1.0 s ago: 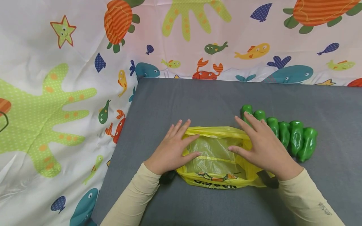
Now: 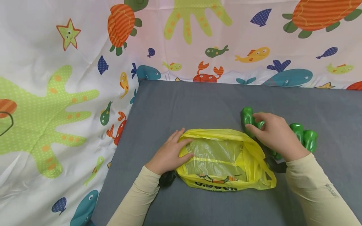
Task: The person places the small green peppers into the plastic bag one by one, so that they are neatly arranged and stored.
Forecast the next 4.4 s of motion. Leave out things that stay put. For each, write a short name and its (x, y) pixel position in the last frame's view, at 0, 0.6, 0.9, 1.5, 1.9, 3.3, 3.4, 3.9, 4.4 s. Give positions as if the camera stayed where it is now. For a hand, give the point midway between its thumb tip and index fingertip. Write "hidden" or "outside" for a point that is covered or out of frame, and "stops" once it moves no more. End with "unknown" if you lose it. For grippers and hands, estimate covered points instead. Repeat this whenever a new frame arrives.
small green pepper: (247, 121) (247, 122) (247, 122) (245, 121) (244, 117) (202, 154) (201, 155) (196, 153) (189, 153)
left hand: (194, 147) (192, 146) (191, 145) (186, 142) (184, 142) unknown
right hand: (248, 122) (248, 119) (247, 121) (244, 118) (244, 117) (202, 150) (201, 151) (196, 149) (189, 148)

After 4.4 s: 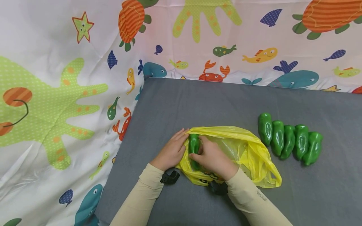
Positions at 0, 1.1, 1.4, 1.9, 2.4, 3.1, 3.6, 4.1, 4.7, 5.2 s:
right hand: (195, 146) (194, 142) (208, 136) (227, 132) (245, 124) (270, 123) (268, 129) (263, 126) (259, 127) (264, 125)

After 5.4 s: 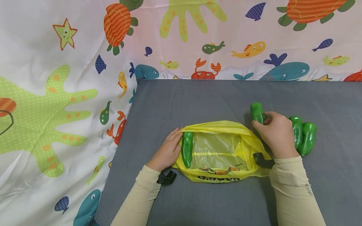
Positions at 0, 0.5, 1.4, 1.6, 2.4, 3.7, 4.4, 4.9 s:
small green pepper: (258, 119) (245, 123) (219, 138) (215, 142) (205, 144) (198, 149) stops
right hand: (258, 118) (246, 123) (221, 141) (216, 144) (205, 142) (201, 145) (207, 141) (222, 133)

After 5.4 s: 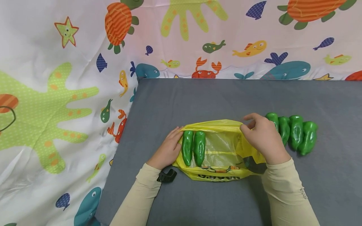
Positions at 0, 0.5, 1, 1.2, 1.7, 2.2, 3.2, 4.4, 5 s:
small green pepper: (273, 129) (273, 129) (273, 129) (271, 129) (268, 129) (263, 128) (261, 128) (244, 130) (227, 137)
right hand: (243, 122) (261, 120) (273, 121) (275, 122) (271, 123) (266, 123) (261, 121) (242, 122) (228, 127)

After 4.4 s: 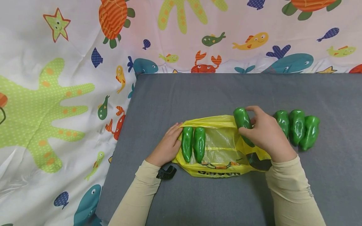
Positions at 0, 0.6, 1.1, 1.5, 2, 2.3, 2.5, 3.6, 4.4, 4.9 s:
small green pepper: (244, 126) (228, 133) (219, 139) (215, 142) (214, 145) stops
right hand: (243, 118) (229, 124) (216, 131) (213, 134) (215, 137) (215, 137) (214, 137) (216, 136) (240, 122) (261, 117)

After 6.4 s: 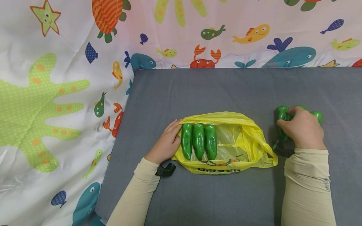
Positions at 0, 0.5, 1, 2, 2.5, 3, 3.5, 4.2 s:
small green pepper: (283, 123) (282, 123) (279, 123) (275, 119) (267, 119) (256, 121) (244, 129) (228, 142)
right hand: (286, 117) (285, 117) (280, 118) (277, 113) (270, 115) (259, 117) (245, 123) (229, 134)

